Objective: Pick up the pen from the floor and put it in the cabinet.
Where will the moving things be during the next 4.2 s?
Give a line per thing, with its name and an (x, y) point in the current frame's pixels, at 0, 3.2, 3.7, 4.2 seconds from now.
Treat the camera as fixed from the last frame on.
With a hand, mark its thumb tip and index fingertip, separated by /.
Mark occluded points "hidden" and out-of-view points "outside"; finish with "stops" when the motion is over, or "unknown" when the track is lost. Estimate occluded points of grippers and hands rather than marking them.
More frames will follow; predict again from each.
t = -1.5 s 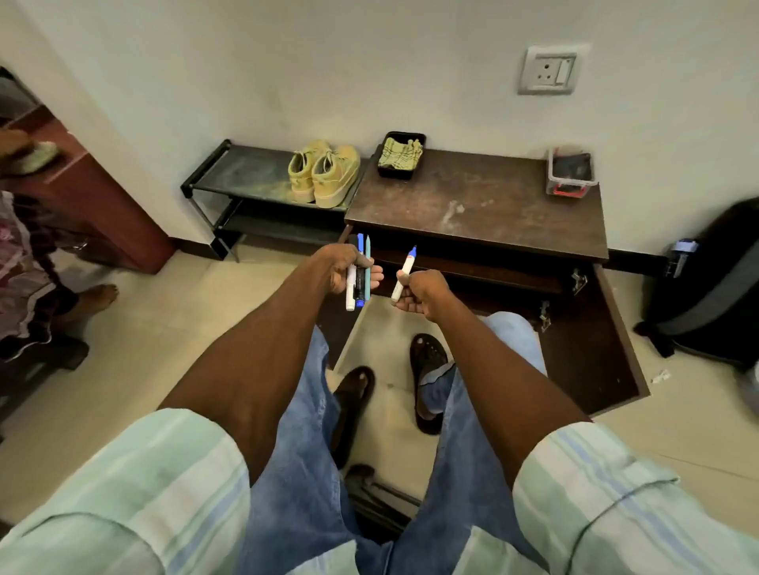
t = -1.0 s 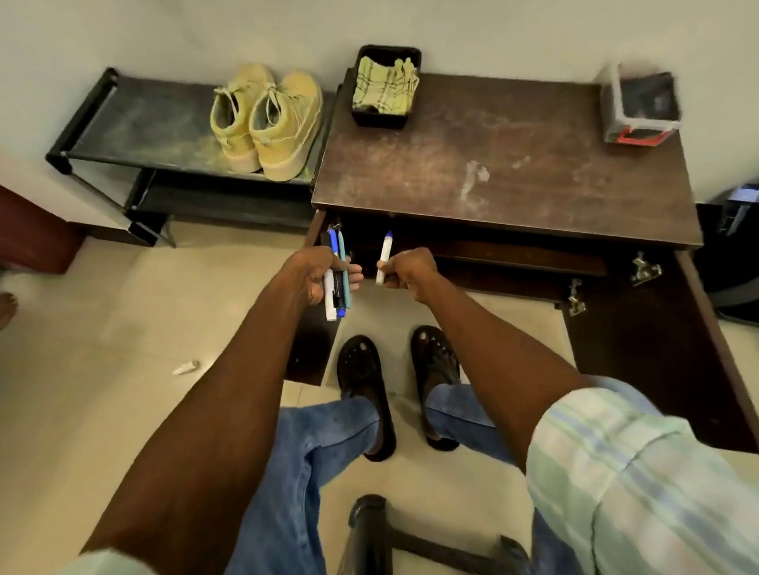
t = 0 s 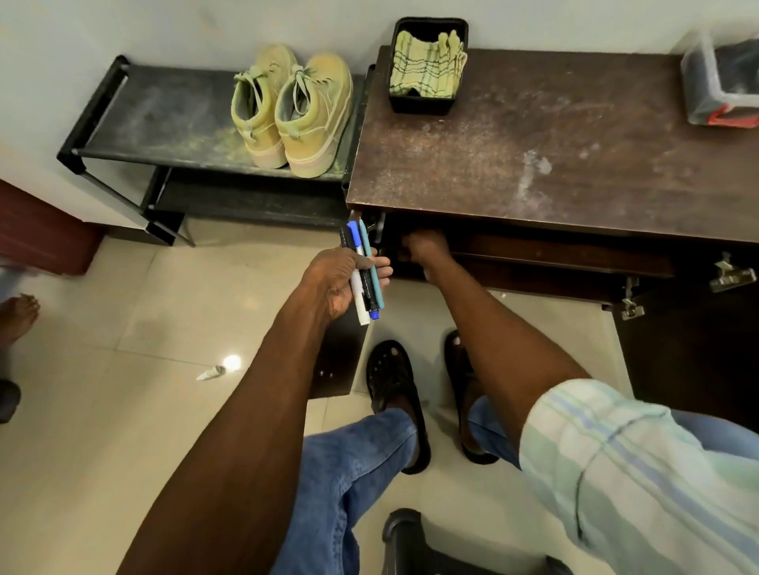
black marker with blue cap: (364, 270) (351, 256) stops
white marker with black cap: (355, 277) (340, 263) stops
left hand: (378, 271)/(384, 262) (361, 249)/(361, 247) stops

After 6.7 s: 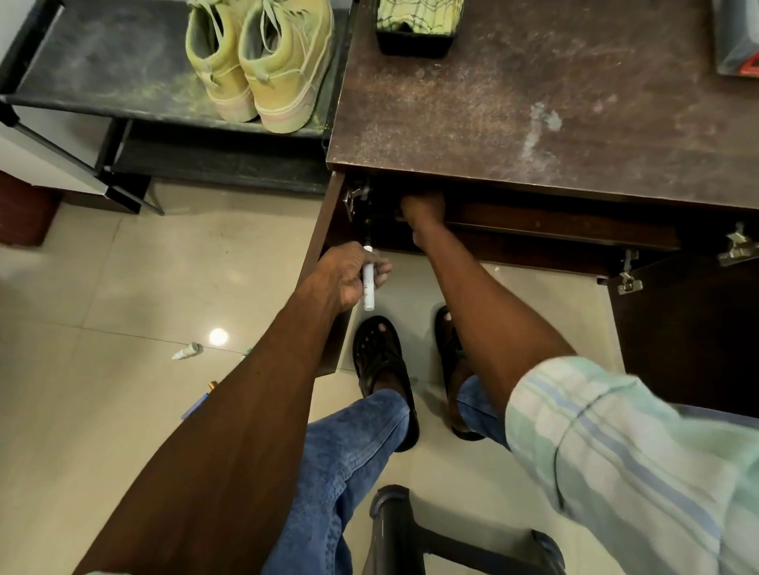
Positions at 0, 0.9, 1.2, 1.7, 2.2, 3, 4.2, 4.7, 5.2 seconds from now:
white marker with black cap: (369, 270) (402, 204) (390, 193) (384, 197) (388, 195) (388, 195) hidden hidden hidden
small white tube: hidden hidden hidden hidden hidden hidden (266, 438) (242, 443) (229, 432)
left hand: (378, 262)/(383, 257) (379, 244)/(383, 252) (381, 242)/(382, 249) (379, 247)/(382, 250) (385, 282)/(391, 289) (230, 554)/(230, 537) (269, 455)/(261, 437) (238, 436)/(235, 432) (224, 410)/(220, 415)
right hand: (399, 199)/(396, 197) (396, 202)/(406, 203) (400, 181)/(410, 179) (394, 191)/(397, 189) (435, 270)/(434, 249) (303, 491)/(308, 480) (284, 413)/(287, 417) (264, 389)/(271, 389) (247, 373)/(255, 368)

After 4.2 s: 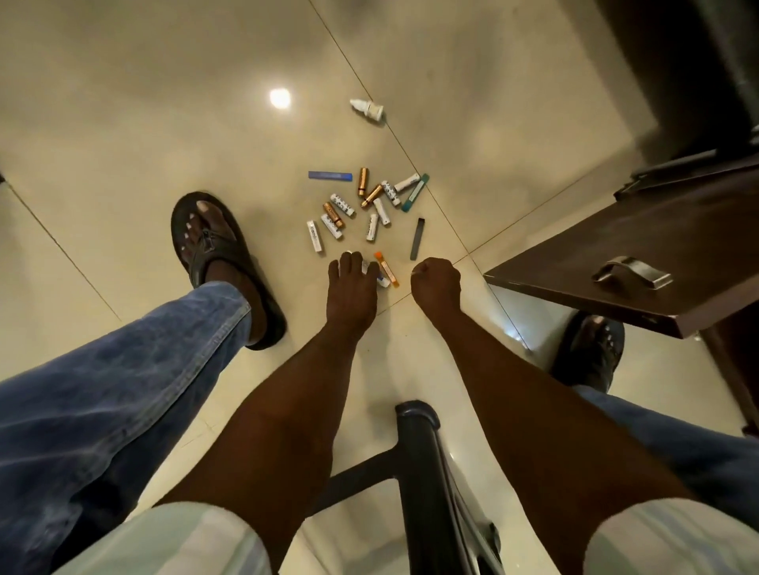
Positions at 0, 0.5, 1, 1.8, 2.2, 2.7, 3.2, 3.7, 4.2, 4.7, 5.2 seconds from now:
green pencil lead case: (415, 192) (415, 192) (420, 191) (423, 229) (402, 183) (389, 170) (375, 157) hidden hidden hidden hidden
blue pencil lead case: (330, 175) (330, 175) (330, 175) (330, 175) (330, 175) (327, 176) (359, 130) (368, 110) (384, 194) (464, 272) (746, 548)
small white rectangular box: (314, 236) (314, 236) (314, 236) (314, 236) (314, 236) (314, 236) (314, 236) (314, 236) (314, 233) (323, 241) (606, 512)
small white tube: (376, 275) (361, 262) (361, 241) (362, 247) (335, 228) (294, 214) (284, 196) (281, 222) (293, 226) (314, 247) (554, 568)
small white glue bottle: (368, 110) (368, 110) (368, 110) (368, 110) (368, 110) (368, 110) (368, 110) (363, 113) (368, 202) (392, 254) (709, 520)
left hand: (367, 292)/(370, 269) (363, 252)/(361, 245) (371, 215)/(369, 217) (372, 224)/(371, 226) (341, 204)/(339, 205) (293, 188)/(290, 185) (283, 170)/(277, 168) (277, 189)/(268, 193) (317, 225)/(301, 232) (336, 251)/(336, 249) (595, 518)/(641, 556)
right hand: (422, 275)/(418, 280) (422, 235)/(422, 239) (413, 200)/(421, 201) (410, 235)/(425, 236) (395, 200)/(391, 200) (339, 177)/(337, 165) (362, 138)/(355, 131) (370, 126)/(380, 112) (364, 202)/(361, 213) (391, 270)/(387, 279) outside

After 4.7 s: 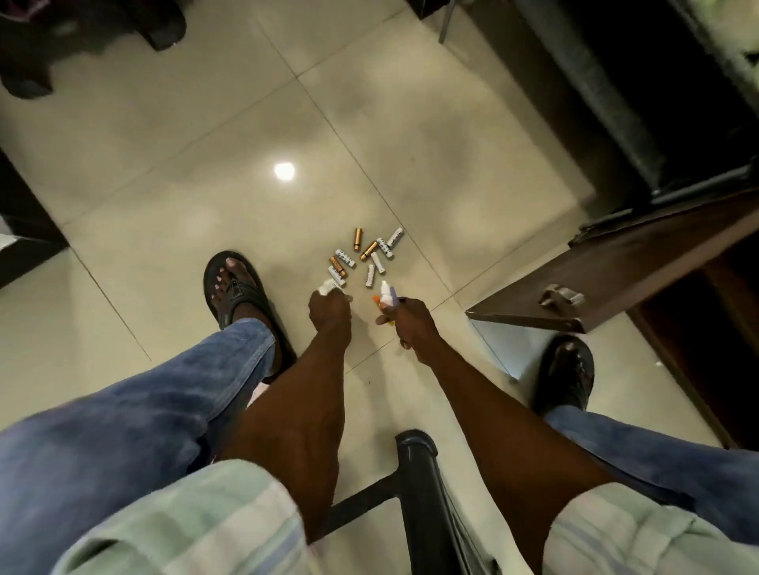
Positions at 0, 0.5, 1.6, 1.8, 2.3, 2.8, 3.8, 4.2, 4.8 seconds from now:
dark gray pencil lead case: hidden hidden outside outside outside hidden hidden outside (716, 284)
blue pencil lead case: (443, 311) (661, 521) outside outside outside outside outside outside (667, 314)
small white rectangular box: (331, 286) (533, 446) outside outside outside outside outside outside hidden
small white tube: (324, 290) (508, 499) outside outside outside (747, 269) (749, 272) (688, 367) (616, 307)
small white glue bottle: (387, 294) (612, 467) outside outside outside outside outside (730, 363) (642, 299)
left hand: (341, 294)/(341, 293) (530, 454)/(555, 470) outside outside outside outside outside (756, 368)/outside (661, 294)/(667, 301)
right hand: (386, 306)/(383, 314) (607, 487)/(592, 504) outside outside outside (754, 265)/(748, 274) (741, 315)/(747, 301) outside (732, 286)/(732, 281)

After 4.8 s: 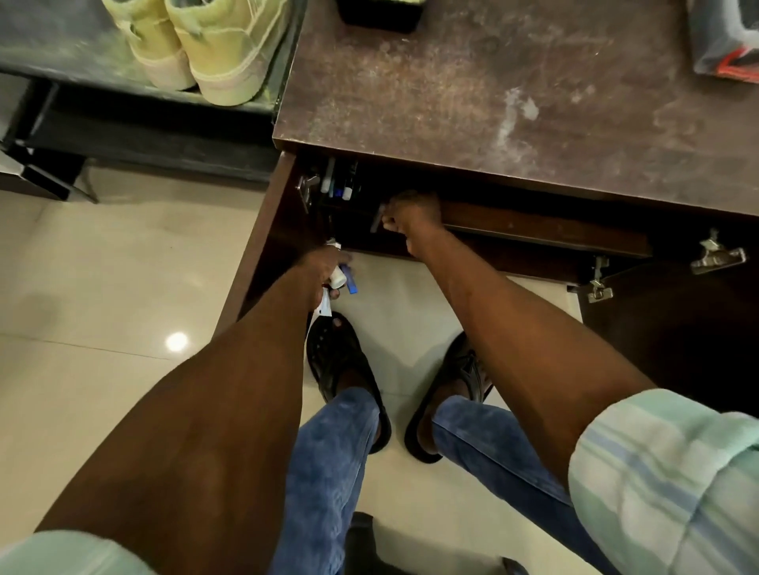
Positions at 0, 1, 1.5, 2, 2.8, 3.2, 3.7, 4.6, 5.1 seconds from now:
blue pencil lead case: (349, 279) (350, 282) (355, 273) (363, 263) (365, 213) (366, 190) stops
small white rectangular box: hidden hidden (338, 241) (345, 237) (336, 243) (345, 236) (375, 251) (378, 188) (378, 186)
small white tube: (324, 301) (324, 301) (327, 291) (331, 287) (332, 293) (337, 285) (346, 290) (342, 280) (358, 250)
small white glue bottle: (337, 277) (338, 276) (336, 267) (342, 264) (341, 268) (336, 261) (344, 277) (333, 272) (340, 253)
left hand: (349, 260)/(348, 265) (351, 259)/(350, 264) (352, 254)/(352, 254) (364, 248)/(362, 249) (357, 250)/(356, 248) (359, 248)/(362, 243) (379, 270)/(384, 255) (353, 254)/(360, 251) (357, 240)/(363, 222)
right hand: (387, 211)/(388, 205) (378, 215)/(374, 208) (393, 255)/(384, 253) (368, 267)/(366, 266) (375, 195)/(383, 188) (400, 249)/(389, 241) (378, 247)/(379, 255) (392, 183)/(400, 179) (383, 244)/(379, 255)

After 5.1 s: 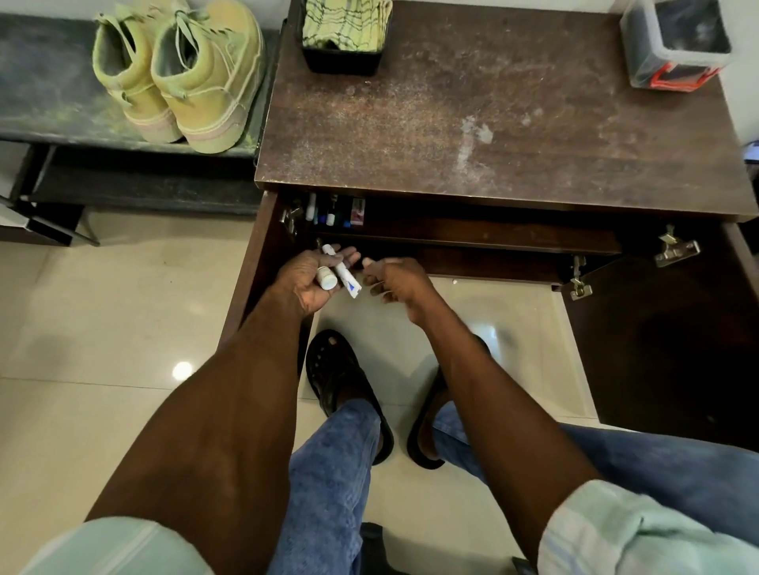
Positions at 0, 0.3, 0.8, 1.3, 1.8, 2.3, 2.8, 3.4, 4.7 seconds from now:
small white tube: (344, 273) (354, 263) (381, 229) (371, 212) stops
small white glue bottle: (326, 277) (334, 275) (340, 284) (332, 290) (348, 273) (380, 233) (385, 209) stops
left hand: (342, 264)/(346, 246) (351, 256)/(354, 246) (366, 254)/(368, 258) (351, 269)/(353, 267) (347, 258)/(352, 251) (360, 244)/(359, 240) (357, 253)/(358, 255) (382, 316)/(388, 304) unknown
right hand: (366, 265)/(363, 276) (367, 270)/(366, 272) (376, 237)/(378, 239) (380, 201)/(388, 207) (378, 232)/(377, 239) (377, 237)/(383, 240) (388, 221)/(390, 225) (427, 313)/(419, 296) (226, 476)/(235, 473)

